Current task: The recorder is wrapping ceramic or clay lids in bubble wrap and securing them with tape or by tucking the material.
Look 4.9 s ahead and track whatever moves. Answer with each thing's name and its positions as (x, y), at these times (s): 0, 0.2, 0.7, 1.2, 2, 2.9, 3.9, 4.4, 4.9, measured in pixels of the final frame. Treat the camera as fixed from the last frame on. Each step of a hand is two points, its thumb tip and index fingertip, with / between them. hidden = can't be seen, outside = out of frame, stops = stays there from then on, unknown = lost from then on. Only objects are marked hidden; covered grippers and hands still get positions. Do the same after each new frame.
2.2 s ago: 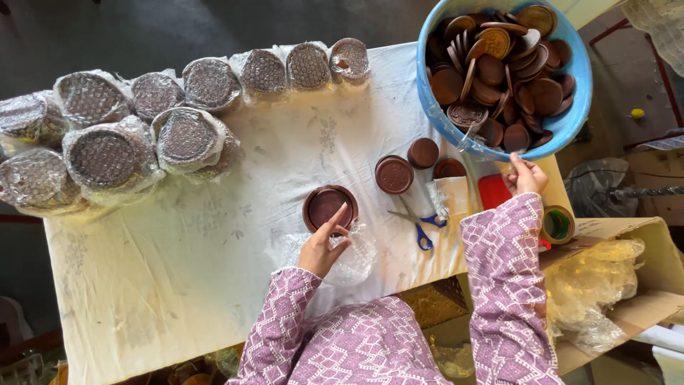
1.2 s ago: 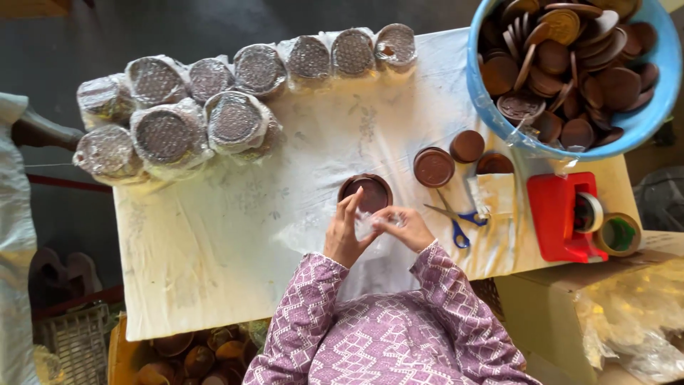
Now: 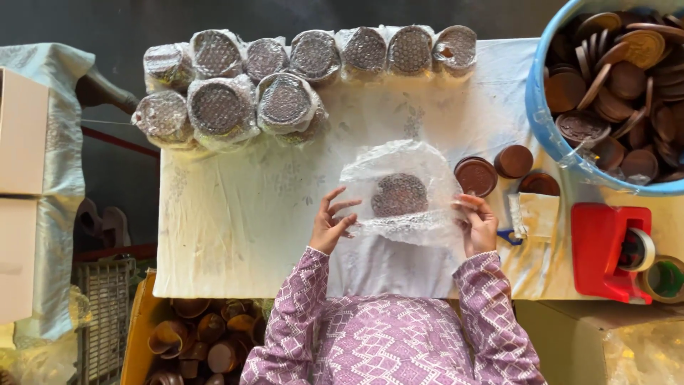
clear bubble wrap sheet: (400, 195) (400, 193) (393, 203) (394, 196) (371, 196) (375, 197) (386, 212) stops
left hand: (354, 216)/(342, 188) (350, 213)/(337, 186) (343, 237)/(317, 203) (406, 235)/(397, 196) (398, 231)/(379, 196) (409, 243)/(398, 205) (363, 192)/(361, 189) (358, 200)/(360, 196) (326, 216)/(336, 209)
right hand: (465, 205)/(467, 193) (460, 201)/(461, 187) (428, 208)/(451, 172) (462, 196)/(462, 180) (430, 206)/(435, 199) (416, 202)/(417, 195) (426, 196)/(429, 189) stops

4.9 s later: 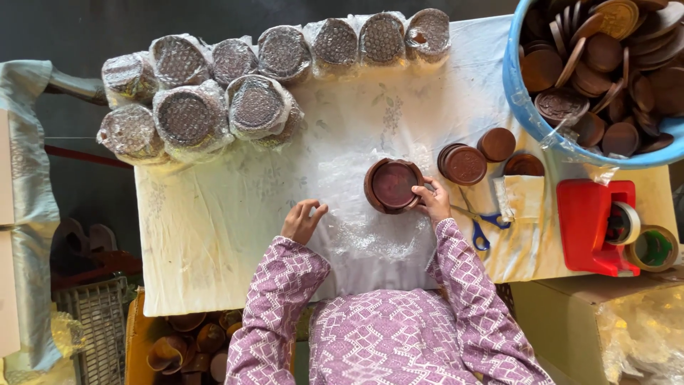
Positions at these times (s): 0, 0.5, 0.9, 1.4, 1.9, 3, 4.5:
round brown clay dish: (393, 186) (395, 188) (393, 187) (395, 182) (385, 195) (386, 207) (387, 190)
clear bubble wrap sheet: (374, 209) (374, 209) (380, 206) (377, 204) (375, 200) (376, 191) (387, 176)
left hand: (314, 215)/(324, 207) (219, 238)/(218, 242) (371, 220)/(366, 218) (356, 213)/(356, 214) (337, 207)/(339, 209) (340, 208)/(343, 212) (358, 196)/(360, 195)
right hand: (416, 187)/(418, 178) (416, 190)/(418, 181) (415, 188)/(420, 177) (409, 195)/(425, 170) (391, 215)/(392, 199) (391, 235)/(390, 228) (662, 144)/(669, 160)

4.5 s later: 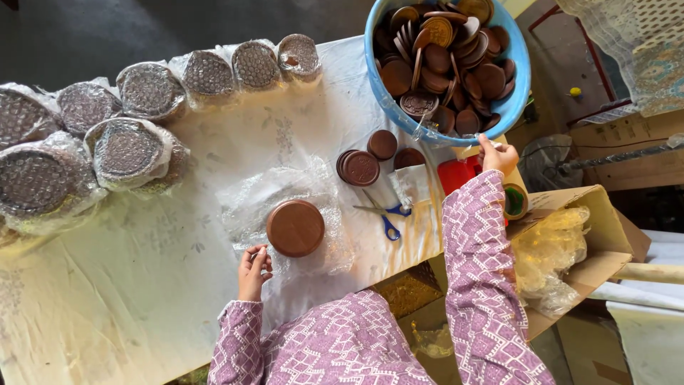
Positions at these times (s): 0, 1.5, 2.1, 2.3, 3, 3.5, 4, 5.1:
clear bubble wrap sheet: (286, 219) (282, 240) (278, 240) (276, 239) (278, 241) (277, 239) (277, 243) (274, 222)
left hand: (263, 250)/(265, 247) (209, 243)/(203, 244) (288, 282)/(253, 252) (287, 286)/(250, 255) (286, 287)/(274, 267) (287, 288)/(275, 263) (226, 316)/(217, 305) (287, 236)/(282, 231)
right hand: (482, 133)/(490, 144) (312, 194)/(321, 177) (330, 237)/(321, 233) (336, 239)/(325, 237) (338, 244)/(319, 237) (336, 242)/(315, 232) (324, 264)/(329, 234) (311, 252)/(314, 248)

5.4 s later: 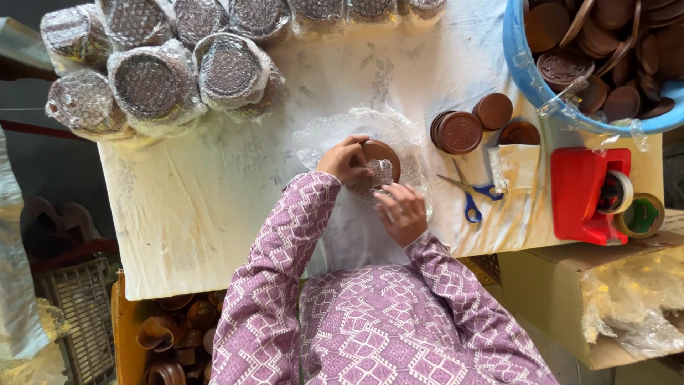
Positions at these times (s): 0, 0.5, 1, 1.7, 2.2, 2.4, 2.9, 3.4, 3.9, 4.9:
round brown clay dish: (373, 168) (371, 172) (374, 177) (376, 180) (371, 183) (370, 185) (370, 185) (368, 183) (367, 184) (369, 171)
clear bubble wrap sheet: (363, 156) (367, 162) (370, 167) (372, 178) (369, 180) (368, 181) (368, 181) (366, 180) (366, 182) (359, 167)
left hand: (370, 174)/(359, 164) (369, 176)/(361, 144) (382, 125)/(365, 111) (375, 161)/(372, 155) (370, 180)/(372, 171) (368, 183)/(371, 178) (368, 183)/(370, 178) (364, 187)/(371, 182) (364, 193)/(368, 190) (381, 183)/(378, 162)
right hand: (380, 202)/(383, 189) (372, 200)/(374, 170) (372, 200)/(373, 170) (379, 196)/(375, 169) (377, 196)/(380, 171) (377, 197)/(390, 164) (382, 196)/(388, 180) (392, 189)/(381, 175) (390, 184)/(388, 180) (386, 184)/(386, 166)

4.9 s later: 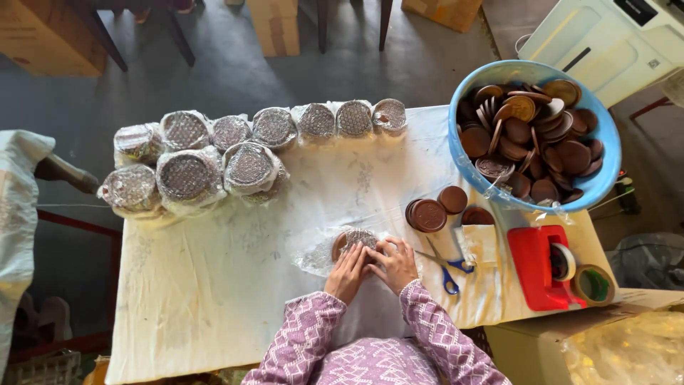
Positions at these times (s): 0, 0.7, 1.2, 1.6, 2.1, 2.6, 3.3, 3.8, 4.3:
round brown clay dish: (355, 249) (352, 247) (362, 252) (369, 244) (369, 241) (368, 240) (368, 238) (367, 243) (359, 244)
clear bubble wrap sheet: (347, 251) (346, 247) (365, 255) (374, 249) (372, 247) (372, 247) (371, 245) (370, 248) (353, 247)
strip of clear tape: hidden hidden hidden hidden (583, 284) (587, 285) (585, 304) (542, 296) (372, 243)
left hand: (367, 265)/(363, 246) (357, 274)/(350, 251) (369, 279)/(359, 254) (375, 268)/(368, 245) (375, 267)/(368, 244) (374, 267)/(368, 244) (373, 265)/(367, 241) (372, 268)/(364, 245) (365, 270)/(357, 248)
right hand: (371, 266)/(370, 250) (353, 285)/(358, 246) (428, 246)/(448, 237) (585, 281)/(593, 283) (591, 286)/(591, 288) (597, 297)/(596, 291) (587, 308)/(597, 306) (532, 293)/(549, 294) (367, 244)/(379, 242)

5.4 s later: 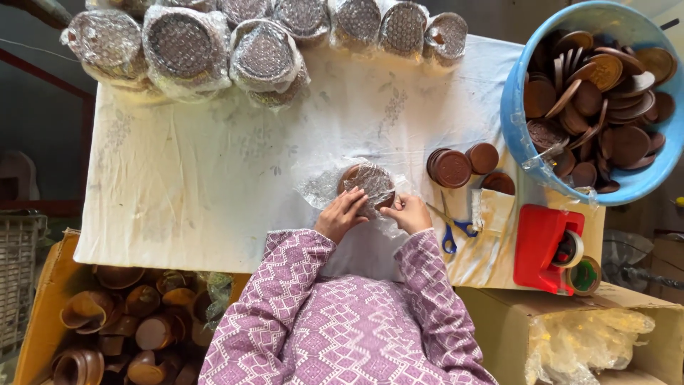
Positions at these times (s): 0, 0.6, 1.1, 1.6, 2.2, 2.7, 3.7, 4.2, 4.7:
clear bubble wrap sheet: (358, 189) (360, 188) (368, 194) (368, 198) (379, 199) (379, 193) stops
left hand: (366, 220)/(364, 194) (366, 218)/(364, 193) (302, 180)/(277, 169) (302, 173)/(301, 175) (367, 199)/(362, 196) (362, 211)/(368, 201) (313, 226)/(312, 214) (335, 203)/(354, 199) (347, 194)/(346, 179)
right hand: (381, 206)/(403, 213) (374, 201)/(396, 212) (356, 222)/(370, 198) (341, 234)/(357, 195) (358, 223)/(363, 202) (373, 191)/(377, 190) stops

